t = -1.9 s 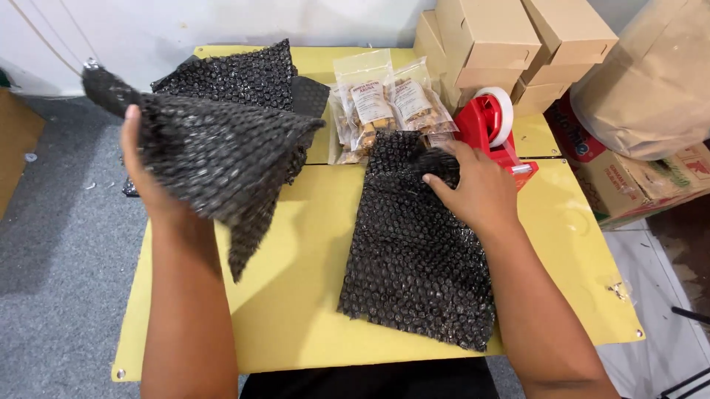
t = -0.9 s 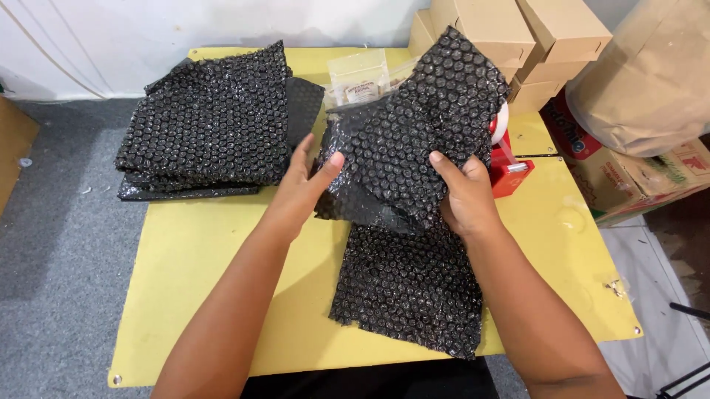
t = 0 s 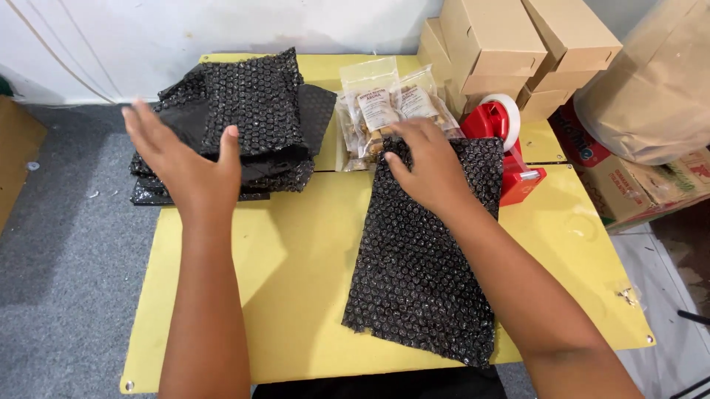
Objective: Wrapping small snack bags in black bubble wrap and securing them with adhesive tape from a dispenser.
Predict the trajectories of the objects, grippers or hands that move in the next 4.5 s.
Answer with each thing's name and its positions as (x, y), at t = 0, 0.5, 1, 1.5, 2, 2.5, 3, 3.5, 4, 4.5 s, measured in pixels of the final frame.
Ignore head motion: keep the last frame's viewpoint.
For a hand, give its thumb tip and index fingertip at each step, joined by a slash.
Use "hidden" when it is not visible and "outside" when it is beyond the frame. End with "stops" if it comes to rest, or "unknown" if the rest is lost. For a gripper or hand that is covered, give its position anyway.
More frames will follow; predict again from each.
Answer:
black bubble wrap sheet: (238, 116) (237, 116) (277, 116) stops
black bubble wrap sheet: (422, 249) (422, 249) (422, 249) (422, 249) (422, 249) (427, 246) (398, 230) (418, 204) (414, 211) (438, 211)
clear labeled snack bag: (374, 106) (362, 102) (300, 104) (233, 103) (225, 120) (227, 126) stops
left hand: (228, 125)/(136, 103) (292, 155)/(274, 138) (320, 144)/(305, 121) (236, 125)/(222, 118) (247, 147)/(226, 132) (373, 200)/(368, 190) (341, 172)/(349, 158) (365, 189)/(371, 187) (345, 168)/(350, 166) (405, 213)/(394, 165)
right hand: (389, 155)/(392, 124) (362, 140)/(360, 109) (319, 188)/(307, 127) (400, 201)/(395, 157) (417, 195)/(415, 172) (418, 218)/(417, 208) (432, 185)/(431, 177) (449, 192)/(442, 184) (479, 158)/(467, 160) (492, 146)/(483, 141)

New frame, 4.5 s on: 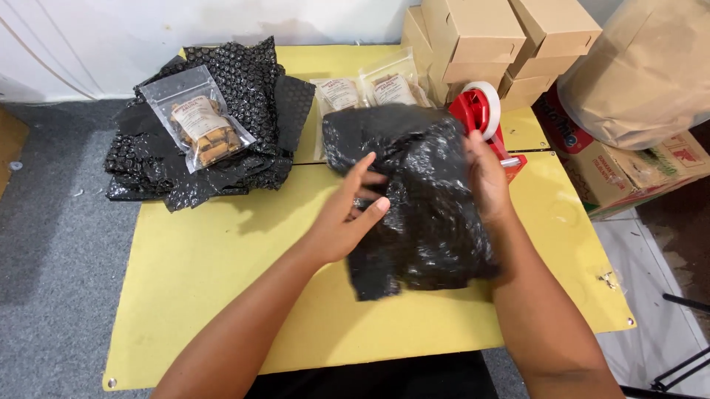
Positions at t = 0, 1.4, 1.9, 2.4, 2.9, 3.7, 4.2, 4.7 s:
black bubble wrap sheet: (413, 199) (369, 203) (382, 215) (378, 240) stops
clear labeled snack bag: (393, 89) (393, 89) (393, 89) (393, 89) (396, 94) (390, 69) (380, 156) (375, 179)
left hand: (384, 203)/(372, 155) (330, 166)/(327, 137) (370, 198)/(370, 163) (378, 225)/(373, 197) (409, 167)/(399, 130) (360, 120)/(357, 112) (380, 165)/(372, 141) (373, 165)/(369, 149)
right hand: (471, 134)/(463, 129) (421, 160)/(421, 151) (411, 178)/(419, 138) (433, 153)/(431, 138) (429, 111)/(427, 110) (435, 108)/(432, 100) (406, 153)/(401, 142) (409, 154)/(398, 159)

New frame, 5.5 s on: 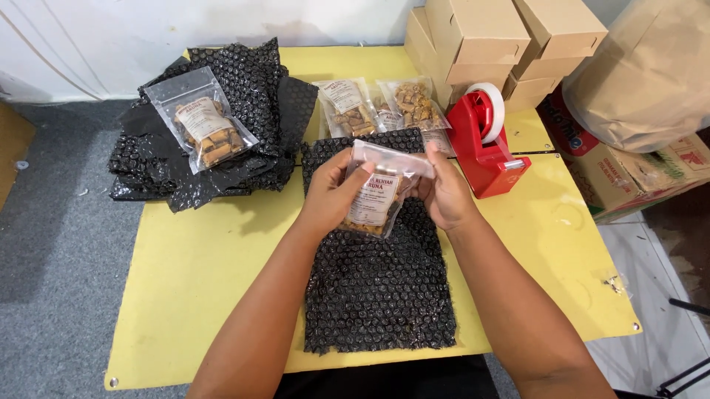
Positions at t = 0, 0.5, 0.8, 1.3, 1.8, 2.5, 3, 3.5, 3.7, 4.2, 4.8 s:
black bubble wrap sheet: (375, 244) (375, 244) (375, 244) (375, 244) (375, 244) (375, 244) (375, 244) (375, 244) (375, 244) (388, 245) (369, 175)
clear labeled snack bag: (377, 192) (369, 194) (372, 202) (375, 197) (368, 195) (370, 199) (375, 214) (378, 212) (385, 208) (426, 174) (419, 164)
left hand: (371, 167)/(380, 163) (355, 158)/(360, 135) (356, 157)/(358, 145) (341, 154)/(361, 142) (363, 159)/(371, 156) (376, 162)/(378, 175) (379, 172)/(374, 164) (380, 180)/(385, 183) (383, 175)/(384, 175) (347, 189)/(345, 174) (362, 186)/(365, 177)
right hand: (438, 147)/(404, 160) (408, 172)/(405, 141) (405, 164)/(407, 142) (407, 161)/(408, 147) (416, 161)/(396, 139) (397, 165)/(395, 157) (394, 167)/(391, 168) (395, 180)/(388, 166) (399, 174)/(390, 171) (461, 144)/(452, 140) (455, 140)/(447, 140)

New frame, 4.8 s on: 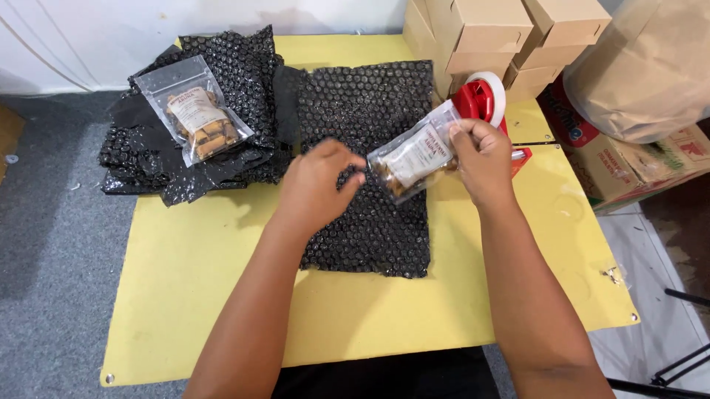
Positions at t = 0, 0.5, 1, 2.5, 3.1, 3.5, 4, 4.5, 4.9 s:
black bubble wrap sheet: (366, 166) (384, 170) (387, 161) (387, 161) (387, 161) (387, 161) (383, 156) (390, 157) (391, 158)
clear labeled snack bag: (417, 154) (429, 134) (395, 158) (390, 201) (391, 205) (393, 207) (393, 203) stops
left hand: (359, 178)/(362, 169) (388, 208)/(388, 182) (357, 159)/(357, 142) (352, 196)/(350, 176) (353, 199)/(352, 180) (362, 204)/(368, 215) (381, 254)/(373, 225) (375, 225)/(369, 221) (373, 215)/(372, 213)
right hand: (454, 130)/(445, 130) (476, 120)/(471, 116) (436, 144)/(434, 144) (426, 194)/(420, 169) (426, 199)/(420, 170) (421, 197)/(414, 194) (414, 214)/(412, 208) (411, 235)/(410, 217) (422, 266)/(420, 219)

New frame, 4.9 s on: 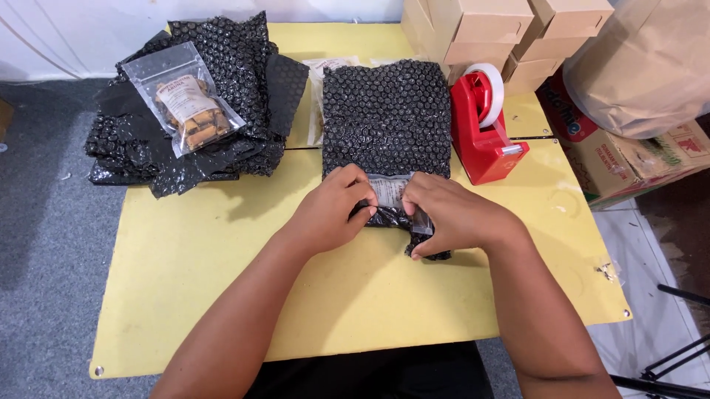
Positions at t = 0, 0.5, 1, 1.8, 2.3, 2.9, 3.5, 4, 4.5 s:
black bubble wrap sheet: (387, 152) (365, 146) (364, 148) (365, 148) (368, 151) (368, 151) (368, 151) (368, 146) (366, 143)
clear labeled snack bag: (388, 194) (377, 192) (376, 191) (378, 194) (377, 202) (379, 184) (378, 185) (376, 181) (375, 178)
left hand: (368, 210)/(367, 207) (353, 215)/(353, 212) (355, 215)/(353, 211) (363, 217)/(359, 203) (357, 212)/(354, 183) (358, 195)/(359, 162) (388, 245)/(378, 208) (368, 214)/(368, 206) (362, 212)/(358, 190)
right hand: (417, 262)/(416, 214) (414, 255)/(412, 226) (412, 254)/(408, 238) (408, 233)/(407, 232) (425, 189)/(420, 185) (417, 184)/(414, 164) (409, 192)/(406, 176) (397, 220)/(404, 204) (418, 223)/(415, 209)

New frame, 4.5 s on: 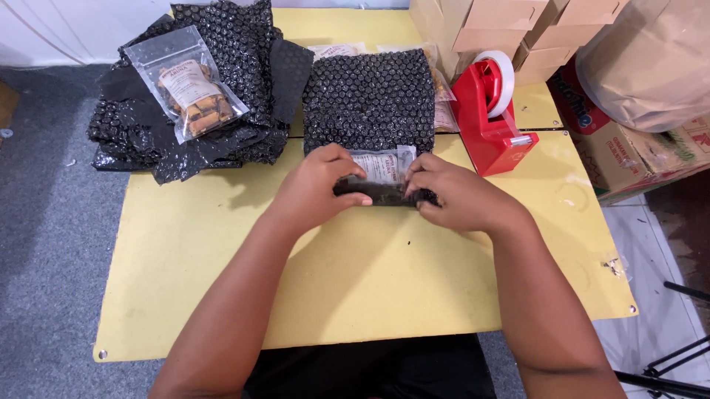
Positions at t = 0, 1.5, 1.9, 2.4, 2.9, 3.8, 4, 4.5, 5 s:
black bubble wrap sheet: (369, 131) (369, 129) (369, 128) (368, 129) (366, 128) (369, 132) (374, 156) (375, 169) (379, 177)
left hand: (365, 202)/(360, 179) (360, 208)/(355, 181) (357, 210)/(354, 181) (359, 210)/(354, 183) (356, 207)/(354, 180) (356, 195)/(361, 170) (357, 189)/(358, 169) (352, 195)/(344, 173) (347, 189)/(334, 142)
right hand: (421, 214)/(419, 200) (417, 172)/(417, 169) (427, 189)/(427, 179) (419, 181)/(417, 177) (411, 185)/(411, 179) (415, 181)/(411, 173) (419, 165)/(412, 157) (409, 182)/(408, 165) (405, 181)/(409, 178)

